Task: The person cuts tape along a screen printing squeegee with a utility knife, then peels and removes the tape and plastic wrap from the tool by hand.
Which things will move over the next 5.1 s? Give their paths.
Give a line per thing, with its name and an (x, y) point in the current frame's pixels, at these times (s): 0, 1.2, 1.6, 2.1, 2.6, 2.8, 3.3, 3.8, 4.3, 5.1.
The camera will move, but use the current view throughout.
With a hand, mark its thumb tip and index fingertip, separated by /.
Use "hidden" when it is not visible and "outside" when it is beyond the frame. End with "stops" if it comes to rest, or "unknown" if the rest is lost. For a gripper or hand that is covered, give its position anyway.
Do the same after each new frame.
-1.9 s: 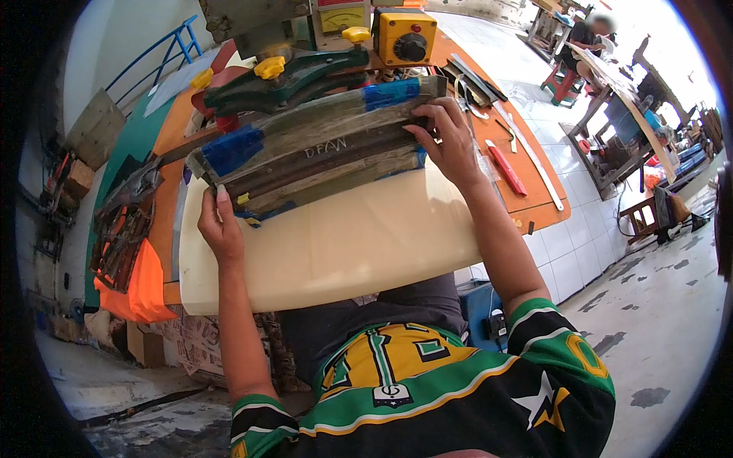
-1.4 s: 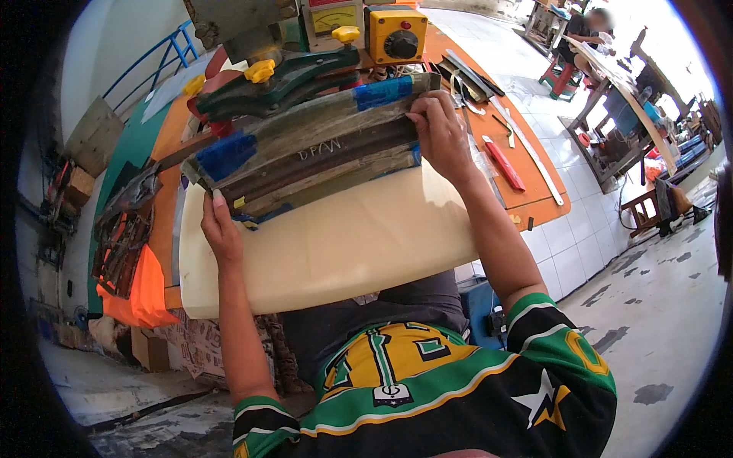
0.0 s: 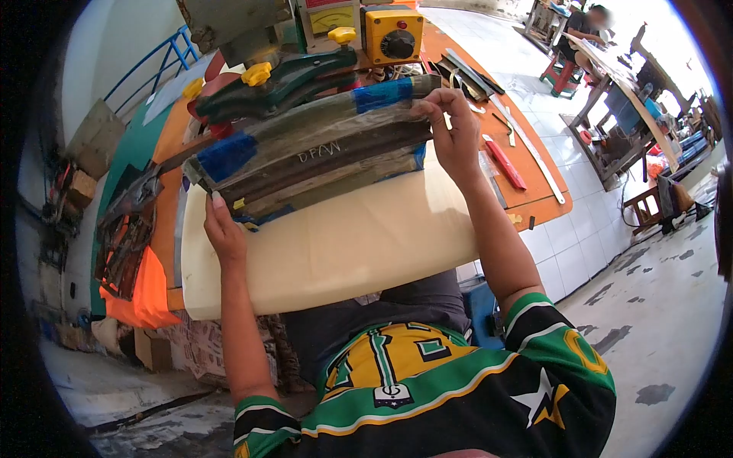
left hand: (216, 198)/(223, 190) (394, 126)/(404, 105) (401, 116)/(401, 107) (406, 109)/(401, 102) (423, 109)/(425, 97) (425, 89)/(416, 87) (425, 103)/(419, 99) (427, 106)/(420, 105) (425, 97)/(414, 102) (420, 90)/(408, 97)
right hand: (424, 104)/(428, 101) (424, 128)/(428, 118) (428, 115)/(427, 106) (426, 117)/(424, 108) (432, 107)/(427, 107) (432, 101)/(426, 101) (449, 94)/(437, 97) (431, 88)/(440, 101) (434, 85)/(435, 99) (436, 85)/(432, 99)

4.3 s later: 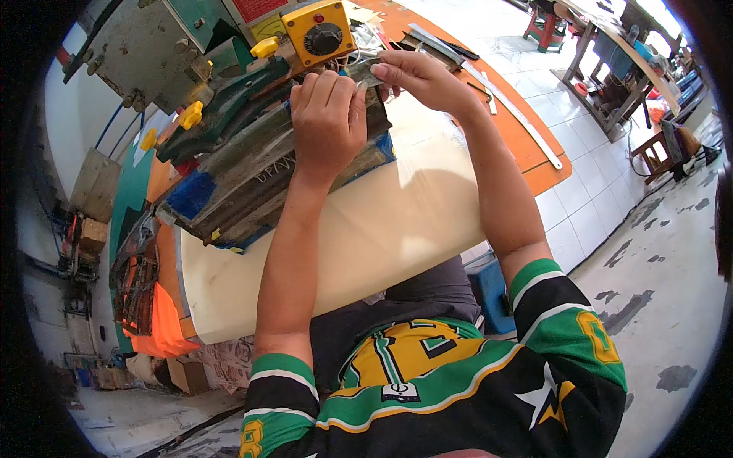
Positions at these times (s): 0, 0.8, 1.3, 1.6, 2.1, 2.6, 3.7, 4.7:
long metal squeegee tool marked DPAN: (278, 167) (277, 166) (277, 167) (275, 168) (274, 168) (271, 171) (295, 157) (258, 175)
clear plastic tape strip: (365, 80) (358, 77) (353, 76) (346, 76) (335, 77) (326, 81) (323, 85) (333, 85)
left hand: (364, 87)/(353, 96) (354, 81)/(342, 93) (348, 78)/(335, 91) (339, 79)/(331, 92) (327, 81)/(319, 97) (318, 87)/(311, 98) (320, 104)/(305, 98) (333, 96)/(320, 94)

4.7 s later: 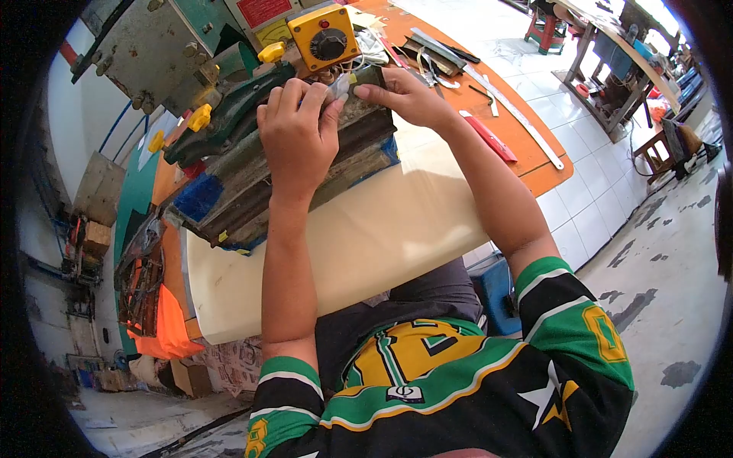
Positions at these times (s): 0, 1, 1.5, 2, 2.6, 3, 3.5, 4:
long metal squeegee tool marked DPAN: (266, 176) (266, 176) (314, 151) (283, 170) (300, 163) (300, 163) (317, 154) (262, 180)
clear plastic tape strip: (339, 89) (322, 83) (315, 85) (310, 100) (316, 95) (317, 95) (316, 90) (332, 89)
left hand: (339, 100)/(326, 98) (338, 96)/(325, 96) (325, 84)/(321, 95) (244, 113)/(250, 116) (299, 150)/(289, 134) (309, 148)/(296, 130) (329, 128)/(316, 116) (333, 124)/(324, 118)
right hand: (357, 92)/(358, 96) (356, 86)/(350, 94) (358, 90)/(353, 98) (360, 89)/(355, 96) (360, 90)/(353, 97) (359, 88)/(351, 98) (359, 86)/(353, 94) (343, 104)/(342, 98)

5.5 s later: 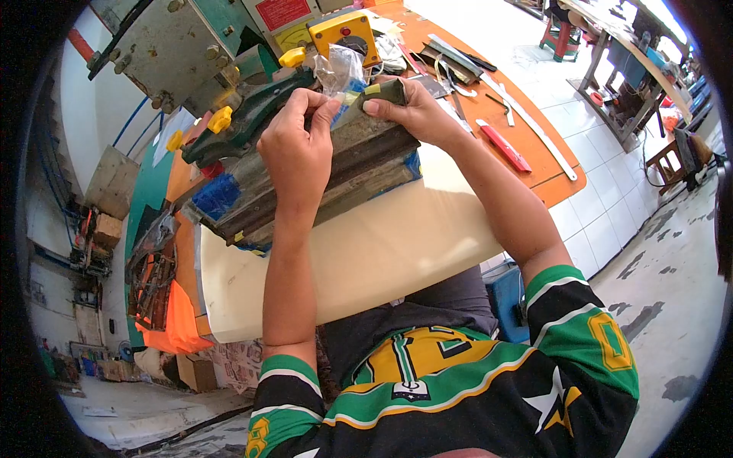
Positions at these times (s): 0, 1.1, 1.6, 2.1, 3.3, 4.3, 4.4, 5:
long metal squeegee tool marked DPAN: (332, 157) (328, 159) (274, 182) (275, 183) (333, 156) (290, 187) stops
clear plastic tape strip: (339, 72) (343, 71) (346, 85) (337, 79) (348, 68) (377, 117) (372, 118) (321, 135)
left hand: (337, 98)/(323, 105) (329, 97)/(320, 104) (344, 112)/(330, 111) (347, 109)/(332, 109) (327, 87)/(316, 97) (278, 172)/(259, 157) (279, 168)/(261, 154) (284, 188)/(261, 172)
right hand: (364, 109)/(361, 102) (366, 110)/(362, 105) (372, 99)/(366, 97) (370, 98)/(368, 100) (368, 101)/(366, 99) (369, 116)/(350, 86) (359, 119)/(345, 101) (320, 135)/(315, 122)

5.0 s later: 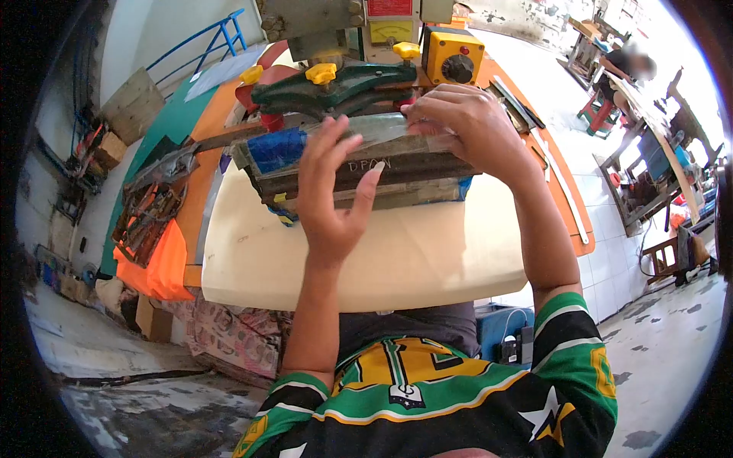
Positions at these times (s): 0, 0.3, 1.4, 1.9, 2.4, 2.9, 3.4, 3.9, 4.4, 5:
long metal squeegee tool marked DPAN: (366, 164) (354, 165) (358, 168) (358, 168) (351, 161) (356, 165) (350, 173) (425, 160) (472, 155) (460, 160)
clear plastic tape strip: (429, 129) (431, 132) (416, 130) (414, 129) (405, 131) (411, 126) (509, 124) stops
blue tape piece: (276, 150) (276, 150) (276, 150) (276, 150) (276, 150) (276, 150) (276, 150) (276, 150) (358, 139) (361, 140)
left hand: (374, 163)/(360, 138) (412, 157)/(416, 160) (433, 143)/(436, 149) (432, 145)/(431, 156) (390, 169)/(393, 177) (212, 143)/(222, 145) (240, 145)/(249, 151) (267, 143)/(279, 145) (326, 130)/(329, 148) (330, 141)/(338, 135)
right hand: (421, 129)/(421, 116) (424, 125)/(421, 111) (417, 121)/(424, 114) (417, 115)/(426, 112) (418, 123)/(419, 116) (414, 126)/(408, 113) (350, 168)/(314, 150) (330, 171)/(319, 150) (380, 164)/(373, 144) (380, 156)/(382, 147)

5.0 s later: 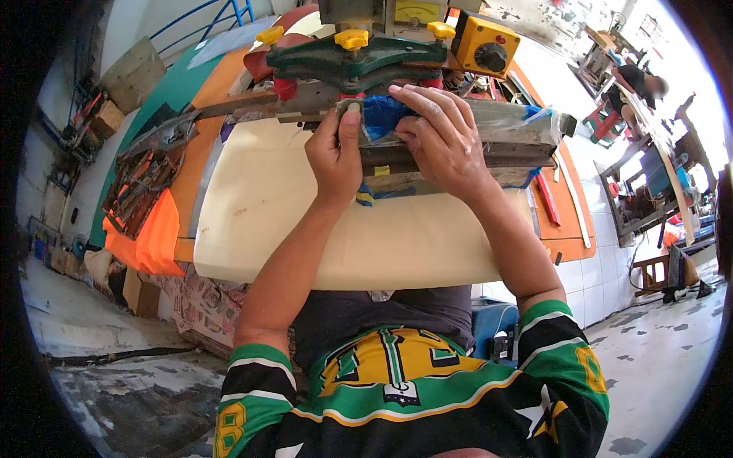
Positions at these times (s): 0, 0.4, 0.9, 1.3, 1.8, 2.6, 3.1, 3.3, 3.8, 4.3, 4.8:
long metal squeegee tool marked DPAN: (487, 149) (481, 146) (474, 148) (473, 148) (474, 149) (425, 149) (427, 150) (438, 140) (427, 151) (442, 156) (451, 156)
blue tape piece: (384, 116) (381, 112) (383, 112) (382, 108) (382, 108) (400, 108) (401, 105) (405, 105) (407, 104) (418, 109) (425, 101)
left hand: (351, 112)/(360, 109) (353, 108)/(358, 108) (353, 107)/(358, 108) (352, 110)/(358, 111) (351, 111)/(357, 112) (355, 110)/(358, 118) (354, 108)/(354, 118) (353, 109)/(355, 111) (352, 112)/(355, 115) (355, 119)/(358, 124) (356, 119)/(358, 125)
right hand: (404, 135)/(408, 125) (398, 135)/(393, 117) (385, 142)/(391, 127) (390, 131)/(399, 124) (396, 123)/(404, 117) (429, 104)/(434, 104) (423, 116)/(434, 105) (418, 133)/(431, 112) (423, 115)/(435, 108) (442, 110)/(453, 106) (450, 108)/(460, 108)

